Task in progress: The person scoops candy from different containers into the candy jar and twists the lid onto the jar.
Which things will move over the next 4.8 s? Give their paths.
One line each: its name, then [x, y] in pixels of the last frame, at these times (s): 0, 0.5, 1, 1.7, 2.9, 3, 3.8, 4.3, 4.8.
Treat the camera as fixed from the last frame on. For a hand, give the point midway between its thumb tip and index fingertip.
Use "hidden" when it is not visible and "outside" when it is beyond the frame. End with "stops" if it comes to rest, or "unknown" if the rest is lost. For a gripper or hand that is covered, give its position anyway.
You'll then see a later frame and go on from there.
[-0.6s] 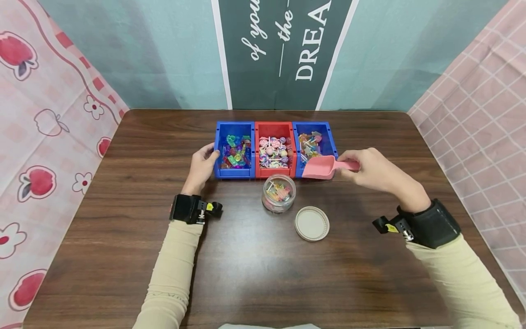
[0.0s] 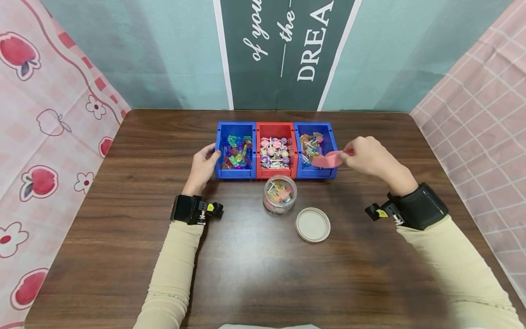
pink plastic scoop: [330, 160] [327, 160] [323, 160] [322, 154] stops
right hand: [349, 157] [345, 151] [335, 148] [333, 142] [331, 146] [331, 146] [331, 154] [334, 164] [331, 168]

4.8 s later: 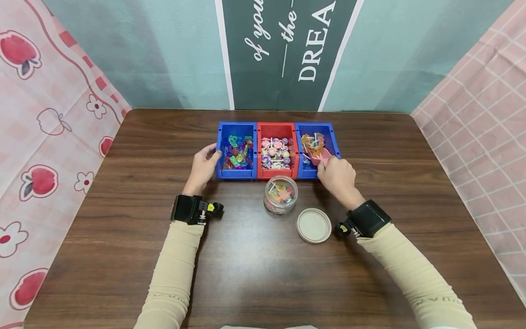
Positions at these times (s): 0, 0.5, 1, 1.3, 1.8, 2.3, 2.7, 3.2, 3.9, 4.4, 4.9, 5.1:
pink plastic scoop: [322, 156] [322, 156] [323, 157] [322, 155] [323, 153] [324, 154] [325, 154] [320, 164] [313, 190] [314, 191] [316, 187] [315, 186]
scoopful of small lollipops: hidden hidden hidden [316, 150] [317, 147] [318, 148] [316, 149] [307, 157] [298, 189] [299, 190] [301, 188] [291, 191]
right hand: [332, 168] [333, 168] [336, 169] [335, 167] [337, 166] [339, 165] [342, 166] [340, 174] [335, 195] [338, 196] [338, 194] [335, 191]

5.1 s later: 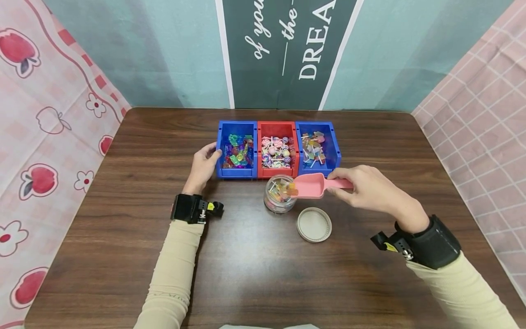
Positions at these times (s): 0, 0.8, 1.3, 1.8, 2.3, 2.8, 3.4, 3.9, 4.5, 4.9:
pink plastic scoop: [316, 186] [313, 187] [326, 174] [328, 161] [320, 157] [318, 157] [318, 153] [315, 158] stops
scoopful of small lollipops: [292, 190] [281, 192] hidden hidden hidden hidden hidden hidden hidden hidden
right hand: [336, 190] [334, 193] [350, 177] [349, 157] [339, 147] [330, 146] [332, 140] [328, 147] [323, 154] [324, 158]

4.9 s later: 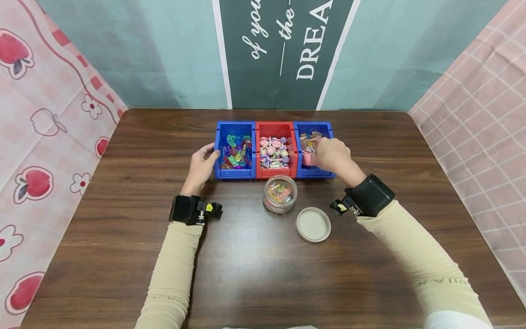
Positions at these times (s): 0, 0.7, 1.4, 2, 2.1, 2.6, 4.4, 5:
pink plastic scoop: [309, 158] [313, 156] [314, 159] [315, 159] [316, 159] [319, 156] [319, 181] [316, 190]
scoopful of small lollipops: hidden hidden hidden [311, 154] [312, 154] [315, 152] [309, 177] [306, 189]
right hand: [323, 158] [326, 164] [327, 166] [329, 167] [329, 167] [335, 164] [342, 190] [339, 197]

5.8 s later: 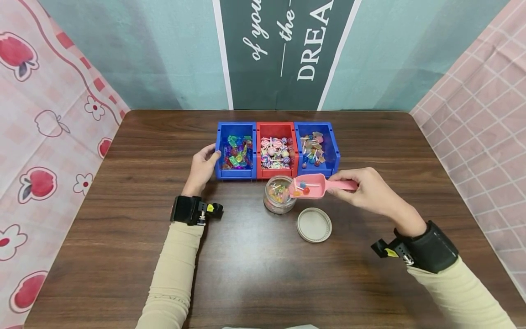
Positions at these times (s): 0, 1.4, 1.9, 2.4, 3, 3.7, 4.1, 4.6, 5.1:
pink plastic scoop: [316, 186] [314, 188] [324, 177] [330, 165] [320, 160] [313, 160] stops
scoopful of small lollipops: [302, 189] [280, 192] [280, 192] hidden hidden hidden hidden hidden hidden
right hand: [337, 191] [336, 192] [349, 179] [353, 165] [341, 154] [328, 156] [328, 154] [329, 157] [328, 159]

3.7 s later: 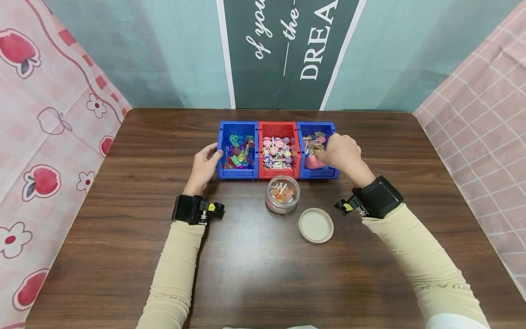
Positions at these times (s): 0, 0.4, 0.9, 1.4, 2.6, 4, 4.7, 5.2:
pink plastic scoop: [316, 161] [314, 158] [315, 161] [313, 159] [316, 156] [317, 157] [320, 154] [323, 151]

